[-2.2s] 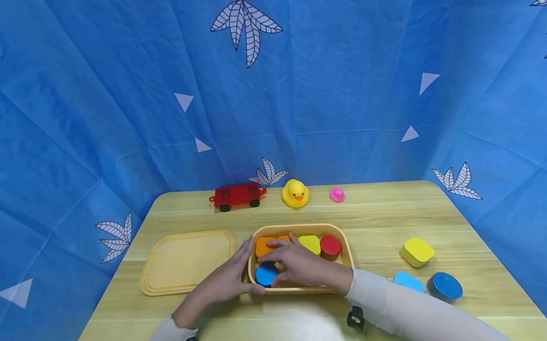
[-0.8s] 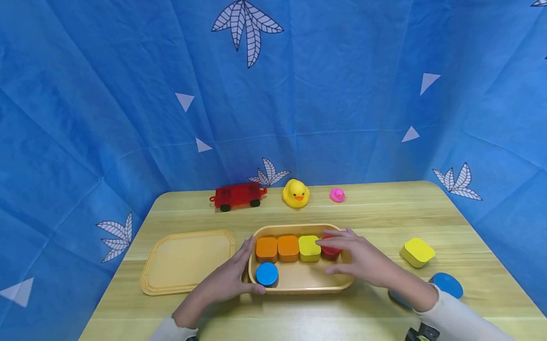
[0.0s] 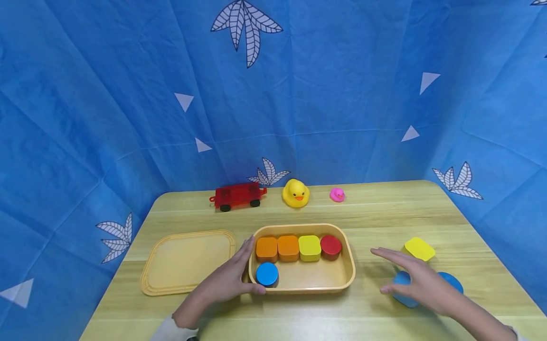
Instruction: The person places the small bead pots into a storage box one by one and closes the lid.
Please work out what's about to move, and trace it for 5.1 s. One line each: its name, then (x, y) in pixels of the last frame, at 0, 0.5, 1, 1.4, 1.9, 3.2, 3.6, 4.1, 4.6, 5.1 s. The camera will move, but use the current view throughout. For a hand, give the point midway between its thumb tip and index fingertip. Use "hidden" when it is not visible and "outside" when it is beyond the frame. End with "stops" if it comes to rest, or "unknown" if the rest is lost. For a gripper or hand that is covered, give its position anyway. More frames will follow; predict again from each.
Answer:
light blue square pot: (404, 289) (405, 290) (402, 287) (396, 273) (375, 257) (297, 262) (292, 266) (293, 270) stops
right hand: (374, 266) (384, 282) (389, 282) (383, 267) (361, 251) (292, 261) (287, 264) (286, 268) (287, 267) (303, 258)

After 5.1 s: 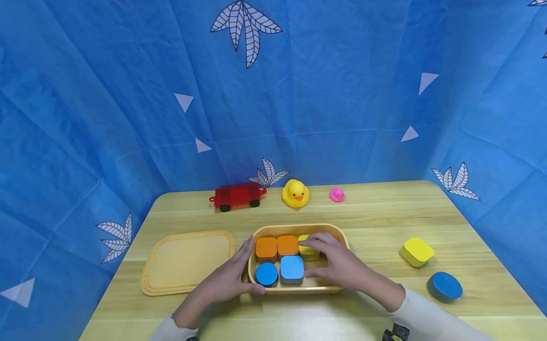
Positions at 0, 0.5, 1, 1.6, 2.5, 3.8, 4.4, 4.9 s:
yellow square pot: (417, 252) (417, 252) (417, 252) (417, 252) (416, 251) (360, 243) (329, 259) (315, 266)
right hand: (303, 258) (331, 246) (371, 236) (401, 239) (406, 246) (354, 243) (326, 259) (313, 265)

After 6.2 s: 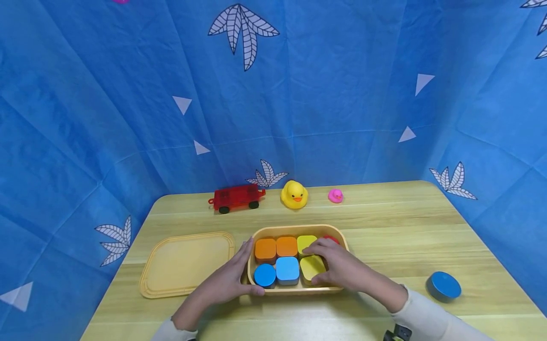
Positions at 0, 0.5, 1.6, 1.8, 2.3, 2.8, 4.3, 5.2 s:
blue round pot: (444, 287) (444, 287) (444, 287) (444, 287) (444, 287) (442, 288) (380, 260) (338, 257)
right hand: (308, 266) (319, 261) (376, 257) (387, 260) (419, 270) (431, 280) (375, 254) (333, 253)

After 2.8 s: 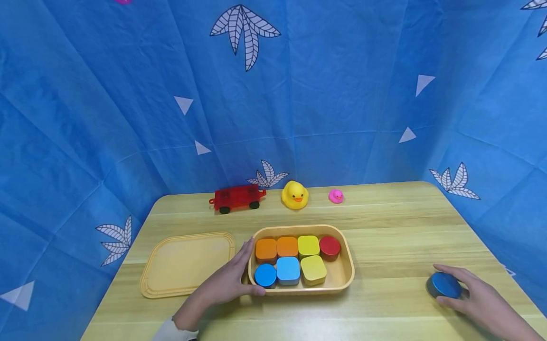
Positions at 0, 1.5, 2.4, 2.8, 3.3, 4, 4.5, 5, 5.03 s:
blue round pot: (444, 286) (382, 258) (339, 255) (333, 260) (334, 266) stops
right hand: (433, 280) (376, 254) (334, 253) (328, 260) (328, 264) (329, 253) (296, 247) (242, 255) (240, 255)

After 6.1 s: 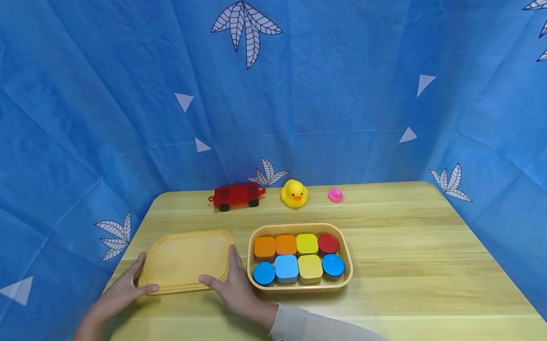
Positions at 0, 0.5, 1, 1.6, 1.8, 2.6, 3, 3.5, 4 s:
pale yellow box lid: (187, 261) (185, 262) (180, 257) (207, 239) (225, 235) (284, 220) (293, 232) (299, 248) (300, 254)
left hand: (155, 265) (151, 265) (138, 260) (157, 245) (173, 242) (234, 219) (245, 214) (255, 233) (259, 239)
right hand: (221, 255) (220, 254) (216, 250) (253, 234) (275, 230) (349, 222) (344, 223) (345, 235) (344, 241)

